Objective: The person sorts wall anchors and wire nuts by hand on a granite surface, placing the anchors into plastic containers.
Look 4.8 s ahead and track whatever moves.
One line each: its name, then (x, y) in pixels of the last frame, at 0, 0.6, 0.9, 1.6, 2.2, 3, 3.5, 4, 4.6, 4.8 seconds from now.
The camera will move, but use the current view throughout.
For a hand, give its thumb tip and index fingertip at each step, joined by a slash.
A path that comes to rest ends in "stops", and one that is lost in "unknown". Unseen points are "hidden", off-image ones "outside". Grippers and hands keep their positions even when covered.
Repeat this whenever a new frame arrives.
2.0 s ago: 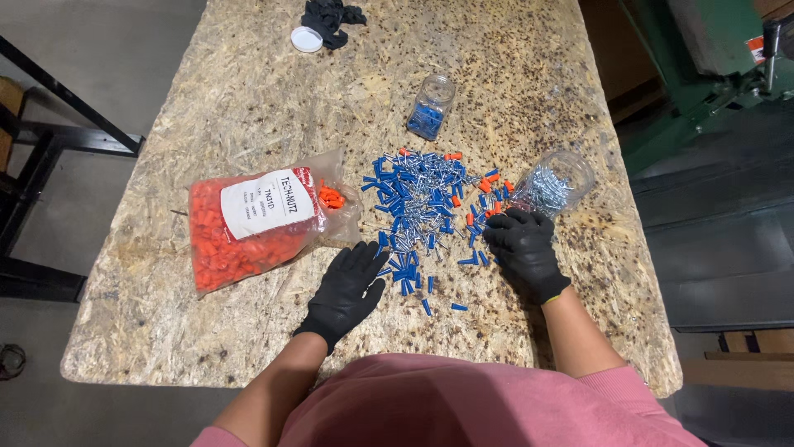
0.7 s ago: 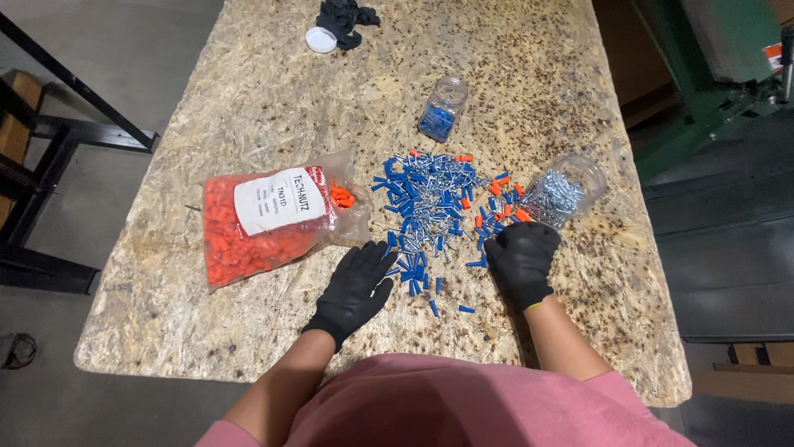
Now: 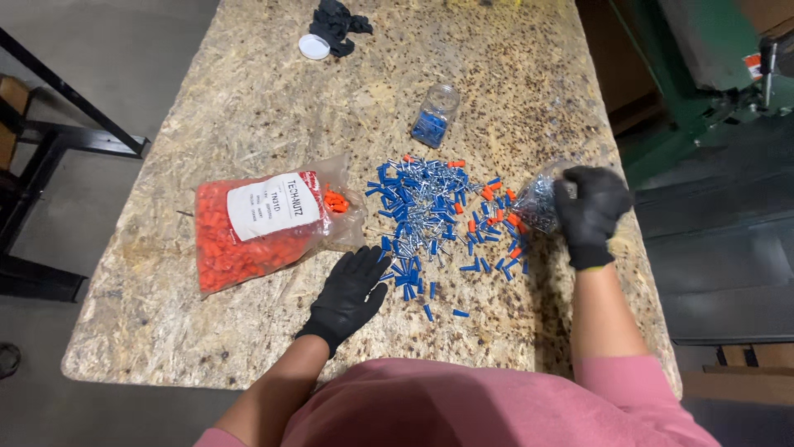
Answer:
right hand: (556, 178)/(564, 172) (471, 229)/(476, 227) (567, 188)/(570, 189) (460, 228)/(463, 224) (573, 180)/(575, 184) (441, 231)/(445, 225) (569, 192)/(574, 190) (417, 222)/(415, 205) (498, 187)/(501, 176) (568, 186)/(571, 177)

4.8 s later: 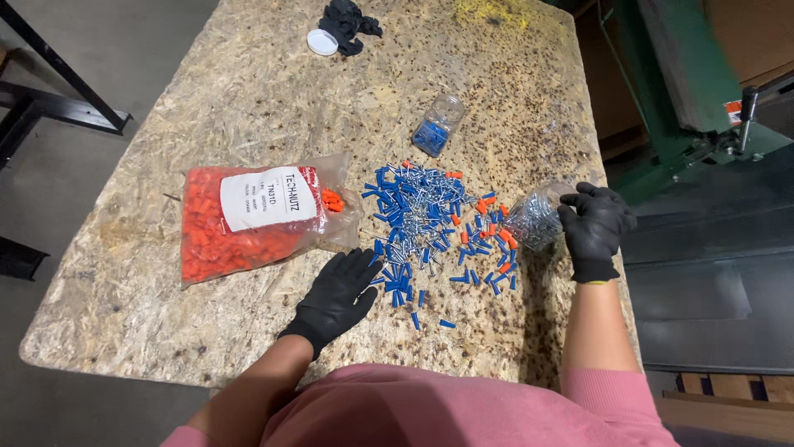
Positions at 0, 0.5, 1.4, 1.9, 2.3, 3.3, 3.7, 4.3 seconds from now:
right hand: (561, 208)/(565, 200) (414, 236)/(414, 221) (500, 203)/(497, 193) (547, 188)/(548, 180) (420, 219)/(425, 201) (556, 204)/(561, 199) (427, 234)/(433, 226) (459, 215)/(462, 203)

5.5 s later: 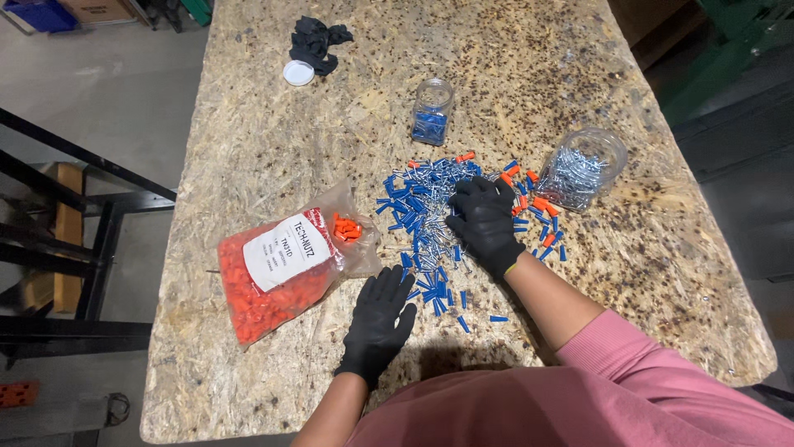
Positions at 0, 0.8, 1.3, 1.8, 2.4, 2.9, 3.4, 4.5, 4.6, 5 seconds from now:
right hand: (446, 218)/(448, 205) (443, 219)/(442, 216) (461, 218)/(457, 213) (465, 202)/(466, 201) (597, 140)/(593, 138) (443, 233)/(443, 236) (458, 228)/(459, 231) (442, 226)/(442, 222) (442, 226)/(443, 222) (554, 145)/(552, 148)

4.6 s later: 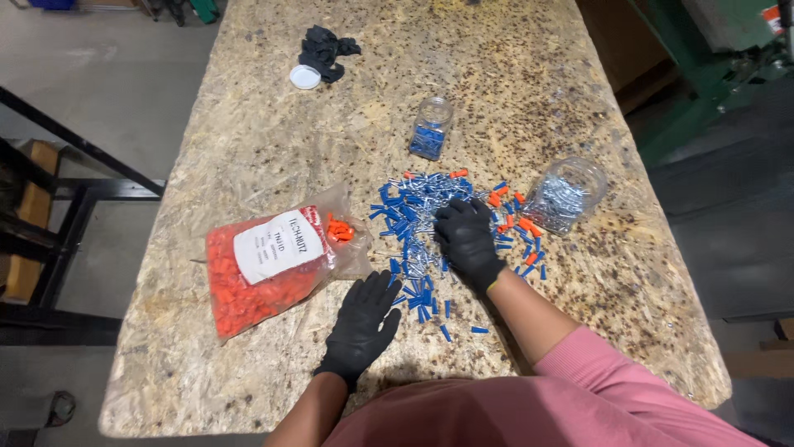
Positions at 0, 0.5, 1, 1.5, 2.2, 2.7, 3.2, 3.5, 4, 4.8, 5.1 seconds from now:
right hand: (433, 235)/(434, 231) (544, 166)/(542, 169) (492, 236)/(494, 229) (484, 235)/(489, 236) (552, 191)/(557, 181) (485, 239)/(492, 240) (489, 243)/(489, 236) (492, 225)/(495, 223) (570, 169)/(569, 159) (479, 198)/(493, 194) (477, 196)/(488, 195)

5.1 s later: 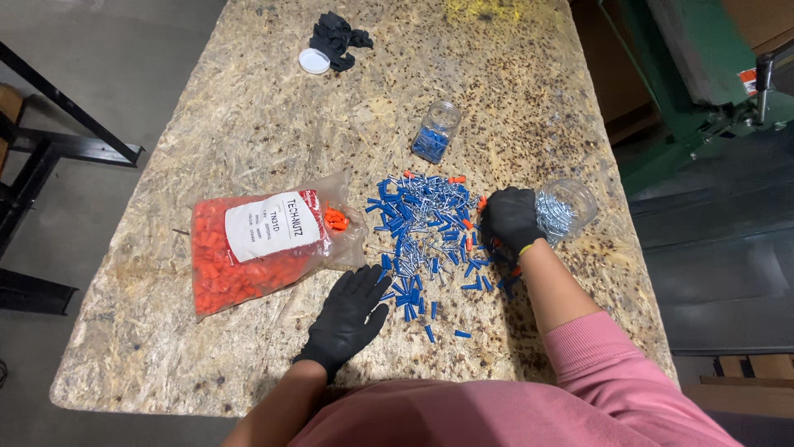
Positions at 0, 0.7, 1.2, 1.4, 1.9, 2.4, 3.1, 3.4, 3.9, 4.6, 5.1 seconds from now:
silver screw: hidden (493, 199) (573, 182) hidden hidden hidden hidden hidden hidden hidden hidden
right hand: (476, 204)/(486, 204) (493, 201)/(494, 197) (568, 188)/(573, 190) (563, 197)/(564, 191) (484, 192)/(493, 183) (553, 186)/(575, 182) (426, 195)/(428, 187) (435, 218)/(439, 214) (473, 202)/(480, 209) (571, 197)/(573, 208) (507, 284)/(507, 281)

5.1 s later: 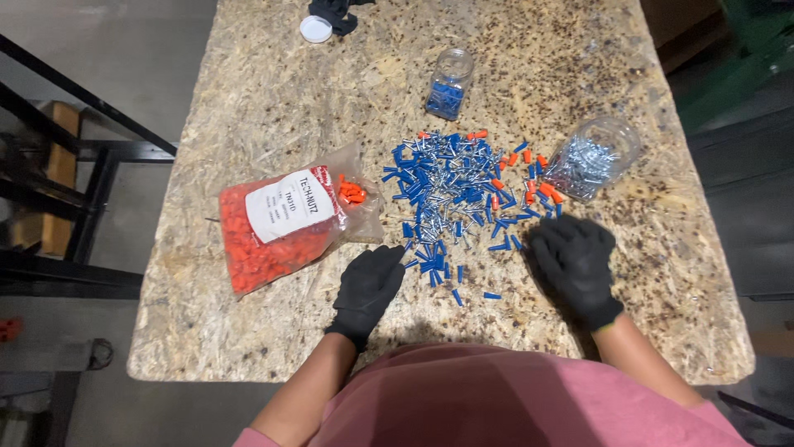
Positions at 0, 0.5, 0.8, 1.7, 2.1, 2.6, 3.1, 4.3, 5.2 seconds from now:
orange wire nut: (495, 201) (495, 201) (497, 184) (367, 186) hidden hidden hidden hidden hidden
left hand: (403, 271)/(402, 250) (479, 231)/(474, 213) (505, 213)/(502, 187) (380, 190)/(373, 183) (395, 140)/(394, 136) (420, 138)/(422, 134) (422, 148)/(414, 143) (421, 168)/(413, 145) (493, 181)/(486, 175)
right hand: (531, 240)/(532, 237) (570, 298)/(578, 277) (573, 301)/(579, 278) (571, 297)/(578, 276) (573, 295)/(579, 276) (570, 299)/(578, 277) (570, 299)/(578, 277) (576, 298)/(583, 277) (582, 294)/(592, 274)

